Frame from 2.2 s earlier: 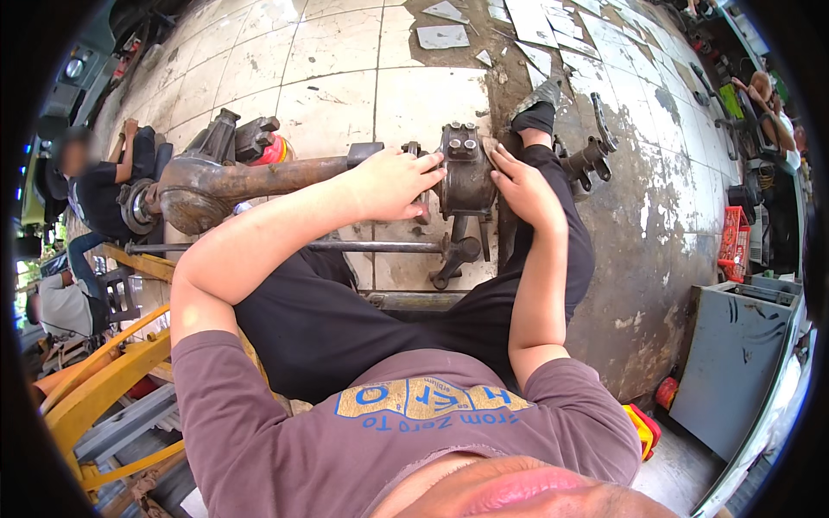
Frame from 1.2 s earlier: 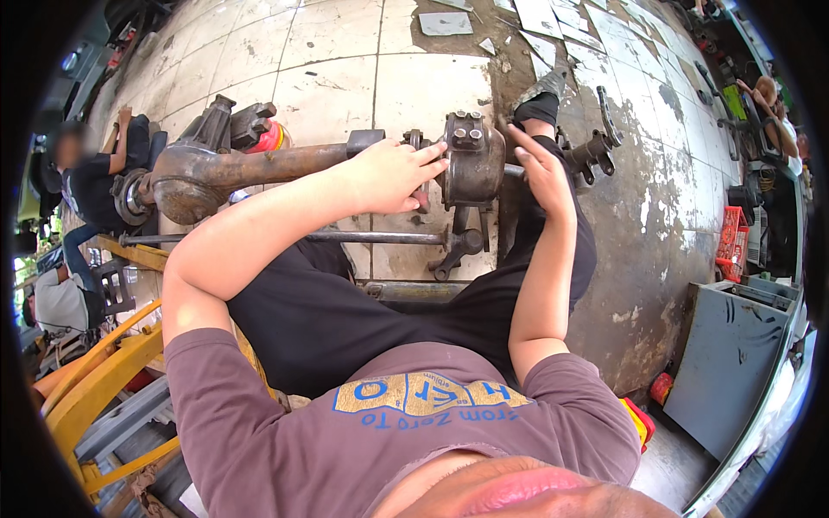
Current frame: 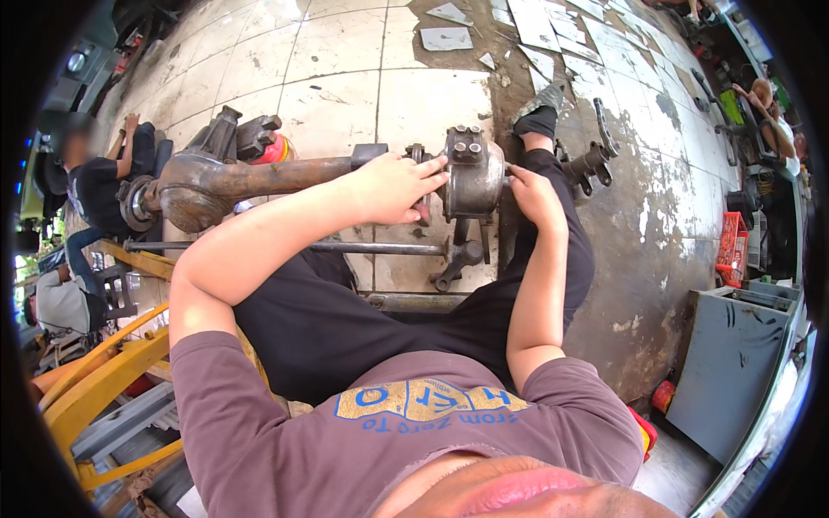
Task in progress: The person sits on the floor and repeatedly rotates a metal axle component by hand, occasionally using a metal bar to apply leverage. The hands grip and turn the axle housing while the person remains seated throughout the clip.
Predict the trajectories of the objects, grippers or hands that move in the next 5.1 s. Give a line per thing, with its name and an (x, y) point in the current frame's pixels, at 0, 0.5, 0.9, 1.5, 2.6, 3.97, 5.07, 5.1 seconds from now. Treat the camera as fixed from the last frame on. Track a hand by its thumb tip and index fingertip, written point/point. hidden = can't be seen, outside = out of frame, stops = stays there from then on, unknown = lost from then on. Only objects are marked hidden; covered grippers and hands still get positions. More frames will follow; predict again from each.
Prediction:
right hand: (513, 178)/(509, 162) (493, 170)/(493, 150) stops

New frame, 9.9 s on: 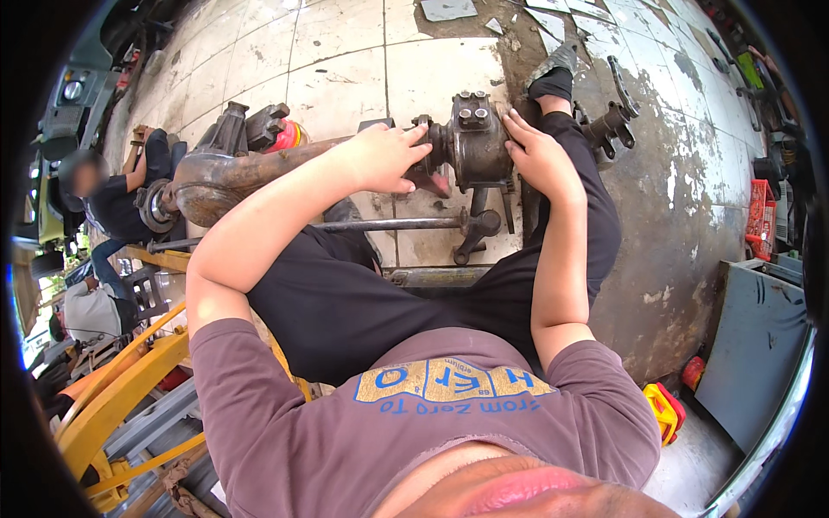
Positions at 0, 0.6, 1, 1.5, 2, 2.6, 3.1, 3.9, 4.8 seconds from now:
brown sandpaper sheet: (504, 118) (507, 121) (510, 117) (527, 118) (507, 119) (505, 112) (506, 120) (528, 106) (514, 121)
right hand: (510, 143)/(507, 118) (517, 146)/(510, 120) (514, 139)/(511, 116) (529, 122)/(523, 107) (513, 139)/(511, 116) (508, 134)/(508, 110) (511, 141)/(507, 118) (531, 130)/(527, 103) (521, 145)/(515, 120)

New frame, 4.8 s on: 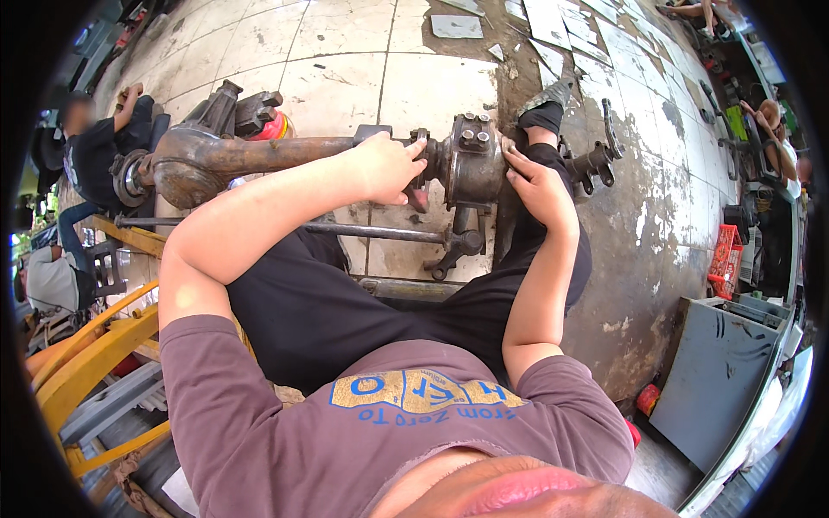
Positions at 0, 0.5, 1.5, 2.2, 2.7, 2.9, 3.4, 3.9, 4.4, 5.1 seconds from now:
brown sandpaper sheet: (506, 148) (502, 143) (503, 152) (503, 147) (556, 161) (561, 158) (516, 156) (483, 178) (487, 147) (498, 137)
right hand: (510, 172)/(507, 147) (502, 168)/(503, 145) (509, 179)/(503, 154) (505, 174)/(502, 146) (565, 152)/(567, 123) (581, 156)/(577, 123) (535, 164)/(531, 126) (585, 213)/(500, 196) (495, 175)/(488, 149) (503, 164)/(499, 137)

